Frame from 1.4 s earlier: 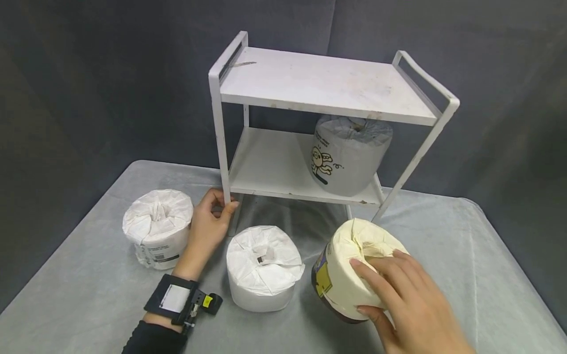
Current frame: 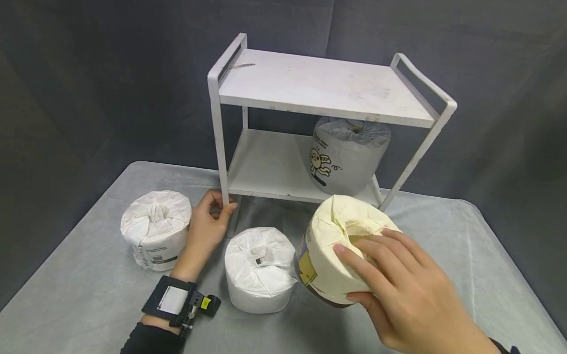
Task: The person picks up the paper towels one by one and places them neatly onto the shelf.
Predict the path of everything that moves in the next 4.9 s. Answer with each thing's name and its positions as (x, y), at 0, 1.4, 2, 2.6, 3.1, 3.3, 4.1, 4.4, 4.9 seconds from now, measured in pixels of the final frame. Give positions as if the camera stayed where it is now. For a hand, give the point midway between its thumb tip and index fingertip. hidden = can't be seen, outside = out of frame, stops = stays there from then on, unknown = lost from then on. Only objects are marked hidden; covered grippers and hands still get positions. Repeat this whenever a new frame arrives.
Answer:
cream-wrapped paper roll with yellow label and brown band: (346, 250) (295, 239) (290, 233) (285, 224) (281, 217) (281, 214) (283, 202) (283, 196) (283, 188)
right hand: (341, 262) (288, 251) (280, 245) (277, 240) (273, 232) (272, 229) (275, 216) (276, 208) (279, 199)

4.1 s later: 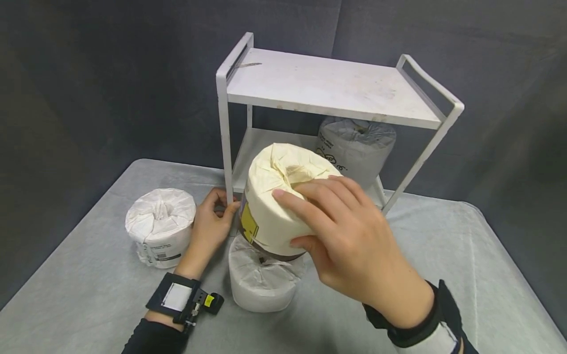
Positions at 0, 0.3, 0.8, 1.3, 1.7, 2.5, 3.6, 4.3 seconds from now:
cream-wrapped paper roll with yellow label and brown band: (291, 201) (290, 195) (290, 188) (288, 181) (286, 175) (286, 170) (284, 159) (278, 153)
right hand: (282, 214) (283, 207) (286, 198) (284, 188) (282, 182) (285, 171) (283, 156) (277, 149)

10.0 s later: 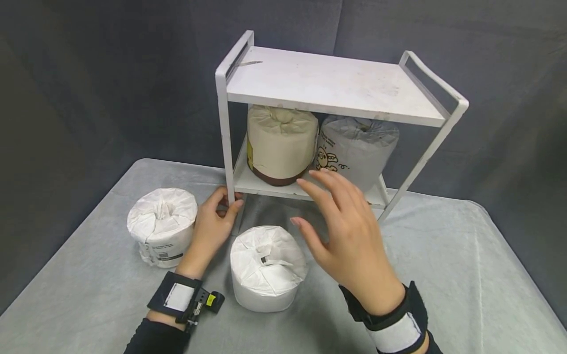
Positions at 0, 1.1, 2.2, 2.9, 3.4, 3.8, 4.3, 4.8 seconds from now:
right hand: (298, 199) (289, 221) (266, 257) (258, 267) (256, 272) (254, 277) (249, 283) (250, 282)

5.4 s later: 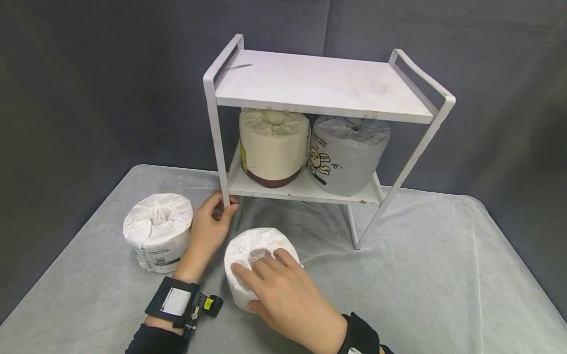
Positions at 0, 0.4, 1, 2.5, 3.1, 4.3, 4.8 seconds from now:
plain white-wrapped paper roll: (260, 269) (261, 269) (264, 269) (279, 252) (284, 230) (307, 179) (320, 155)
right hand: (246, 280) (246, 281) (249, 276) (262, 261) (274, 246) (312, 189) (331, 171)

